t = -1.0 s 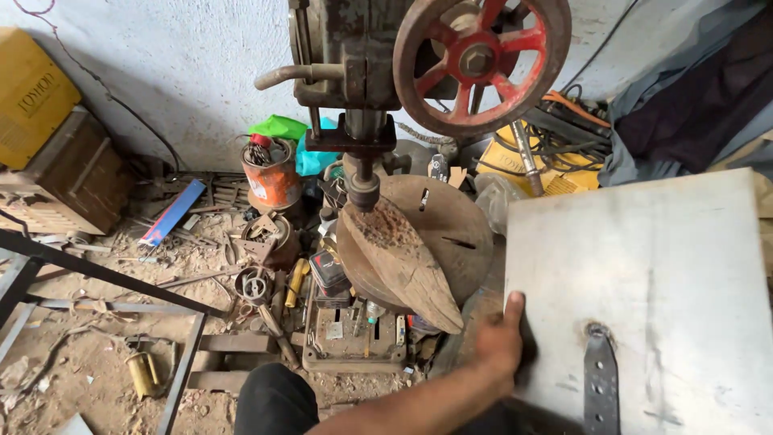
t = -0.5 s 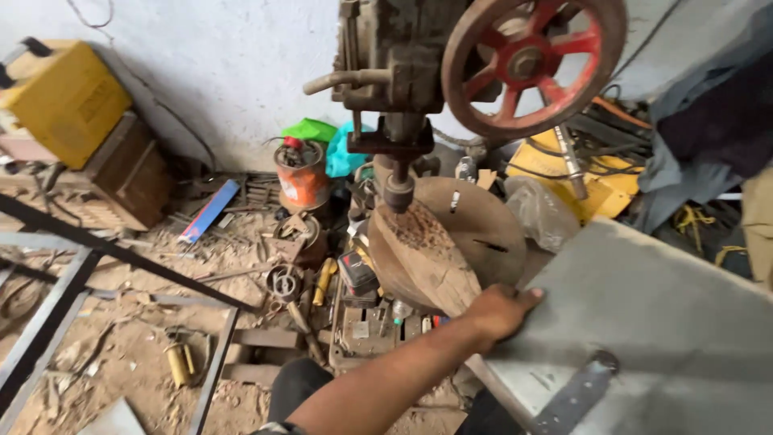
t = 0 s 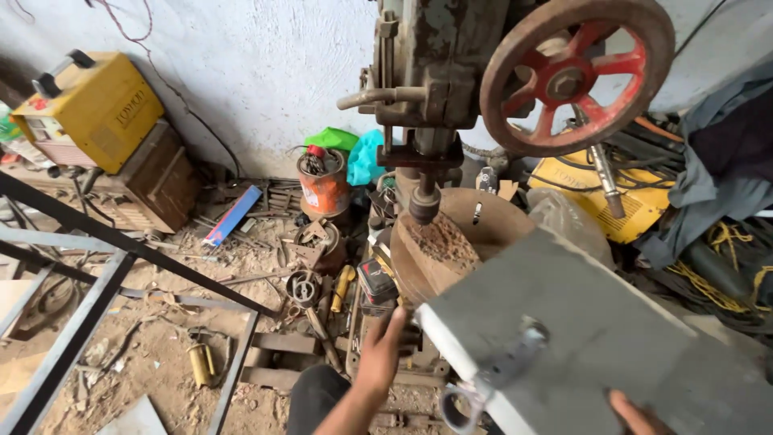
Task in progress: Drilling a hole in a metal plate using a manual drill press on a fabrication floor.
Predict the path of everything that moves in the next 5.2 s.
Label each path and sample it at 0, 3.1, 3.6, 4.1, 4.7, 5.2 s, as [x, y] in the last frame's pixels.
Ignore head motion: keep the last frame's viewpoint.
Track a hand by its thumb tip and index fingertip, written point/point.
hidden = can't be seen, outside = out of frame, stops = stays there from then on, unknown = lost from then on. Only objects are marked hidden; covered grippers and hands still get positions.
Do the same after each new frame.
gray metal plate with perforated strap: [580, 344] [453, 241] stops
spoked metal drill press feed lever: [603, 172] hidden hidden [542, 144] [568, 166] [564, 166]
left hand: [407, 313]/[416, 315] [361, 233]/[367, 257] [362, 235]/[370, 261] [363, 236]/[371, 260] [362, 238]/[370, 261] [358, 240]/[367, 258]

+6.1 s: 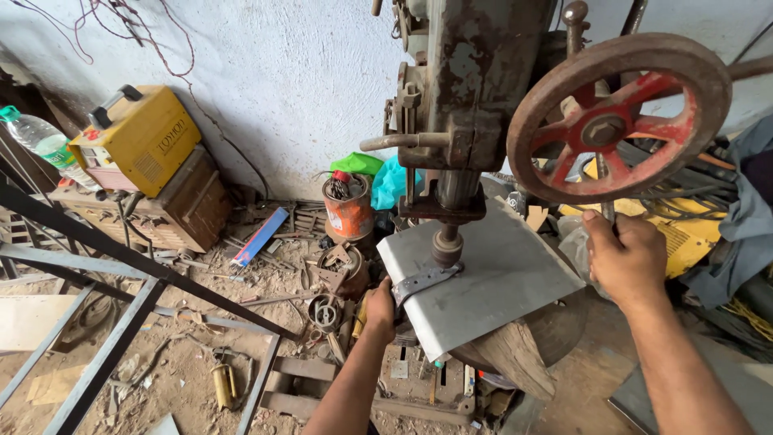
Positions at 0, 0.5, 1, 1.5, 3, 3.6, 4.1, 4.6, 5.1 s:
right hand: [586, 214]/[589, 247] [586, 212]/[589, 246] [587, 213]/[592, 247] [587, 214]/[592, 246] [585, 213]/[592, 244] [584, 210]/[595, 230] [586, 210]/[599, 235] stops

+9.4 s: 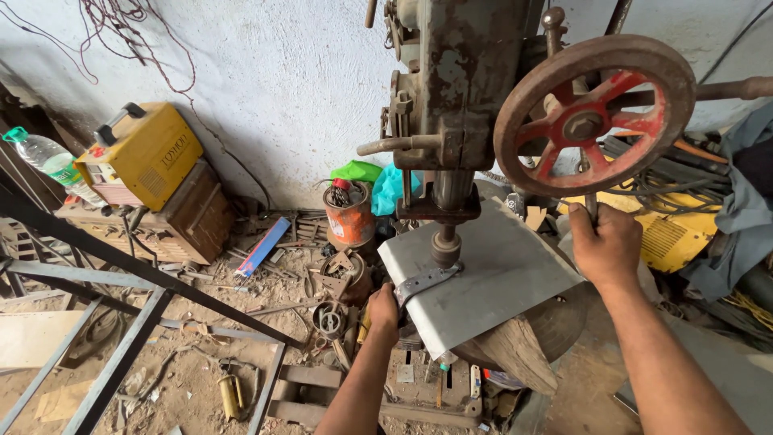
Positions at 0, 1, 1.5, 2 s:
right hand: [572, 205]/[584, 228] [559, 210]/[567, 239] stops

